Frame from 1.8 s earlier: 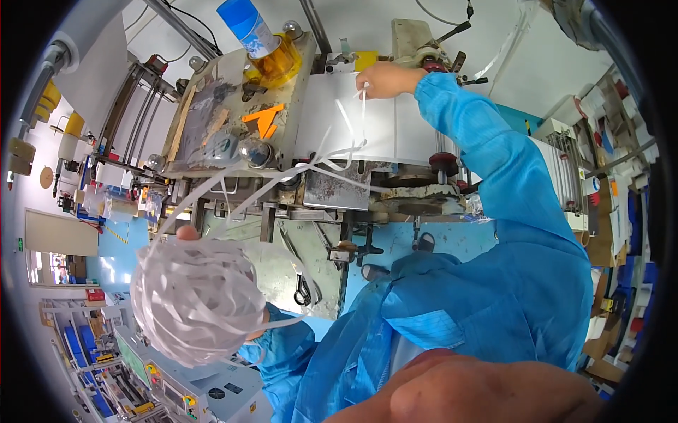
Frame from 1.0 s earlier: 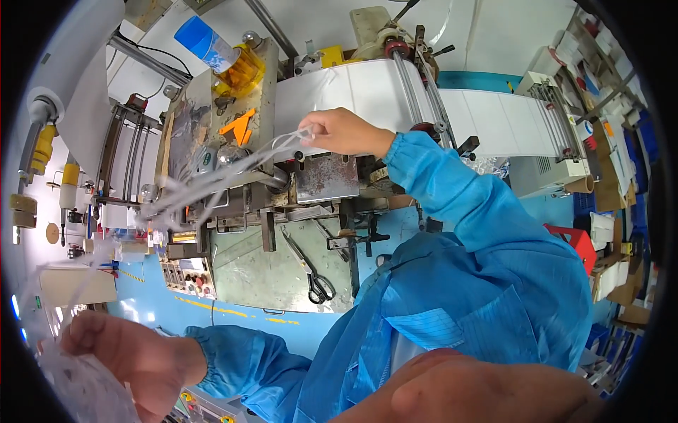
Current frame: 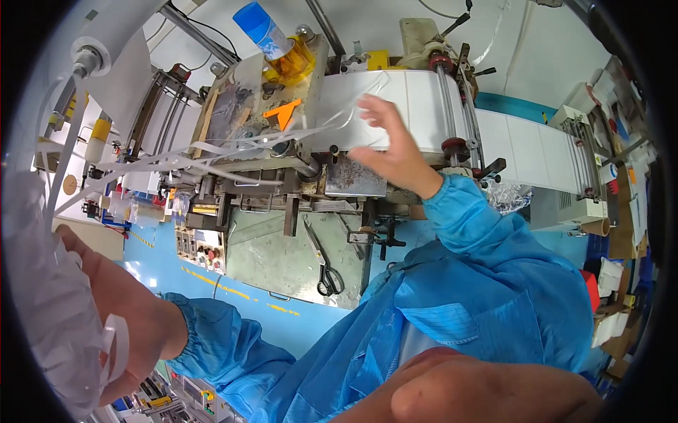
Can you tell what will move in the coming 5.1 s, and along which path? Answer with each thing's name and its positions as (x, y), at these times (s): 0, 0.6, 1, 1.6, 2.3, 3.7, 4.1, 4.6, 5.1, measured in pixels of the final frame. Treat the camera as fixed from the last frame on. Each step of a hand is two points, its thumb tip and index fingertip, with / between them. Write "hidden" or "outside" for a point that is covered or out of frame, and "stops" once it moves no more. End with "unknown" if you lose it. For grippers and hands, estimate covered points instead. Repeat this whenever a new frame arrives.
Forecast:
ball of white trim strips: (53, 307) (268, 246) (327, 199) (212, 266) (216, 160) (350, 185) (289, 233) (262, 281) (274, 298)
right hand: (356, 148)/(368, 96) (327, 161)/(318, 153) (334, 184)/(321, 150) (412, 254)/(405, 248) (437, 274)/(441, 275) (536, 227)/(536, 230) (518, 237)/(520, 240) (508, 237)/(508, 238) (538, 216)/(536, 220)

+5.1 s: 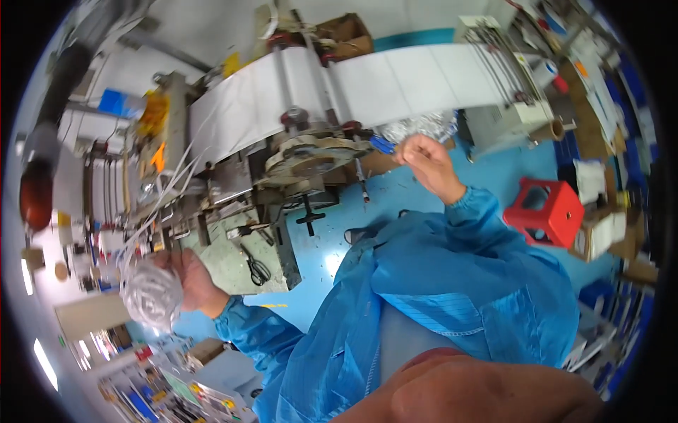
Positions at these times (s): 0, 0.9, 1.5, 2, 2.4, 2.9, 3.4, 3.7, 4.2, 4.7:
ball of white trim strips: (153, 293) (141, 270) (125, 280) (110, 367) (123, 331) (183, 249) (179, 220) (170, 220) (136, 210) (77, 284)
left hand: (149, 287)/(144, 262) (140, 277)/(135, 247) (126, 311)/(109, 265) (126, 380)/(88, 333) (127, 361)/(99, 327) (164, 241)/(167, 236) (163, 231)/(169, 207) (151, 226)/(162, 204) (136, 218)/(138, 183) (82, 297)/(70, 251)
right hand: (408, 150)/(409, 156) (424, 144)/(423, 148) (404, 183)/(398, 157) (346, 212)/(323, 193) (154, 260)/(125, 230) (170, 233)/(171, 224) (210, 204)/(200, 191) (288, 240)/(284, 239) (371, 208)/(365, 207) (399, 199)/(392, 199)

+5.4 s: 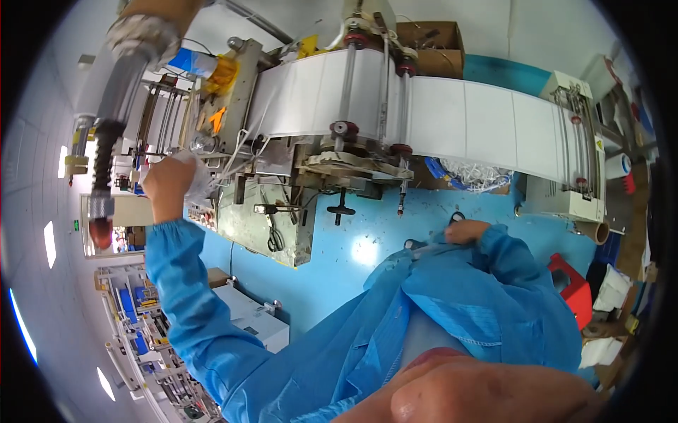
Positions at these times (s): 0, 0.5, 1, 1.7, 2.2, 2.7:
ball of white trim strips: (191, 178) (249, 175) (255, 169) (217, 191) (211, 213) (221, 206)
left hand: (187, 158)/(167, 162) (230, 171)/(247, 162) (240, 173)/(253, 158) (207, 194)/(216, 175) (230, 200)/(217, 187) (210, 213)/(207, 189)
right hand: (448, 241)/(451, 242) (478, 277)/(476, 274) (459, 266)/(459, 255) (457, 267)/(452, 257) (445, 276)/(442, 265) (487, 268)/(473, 231)

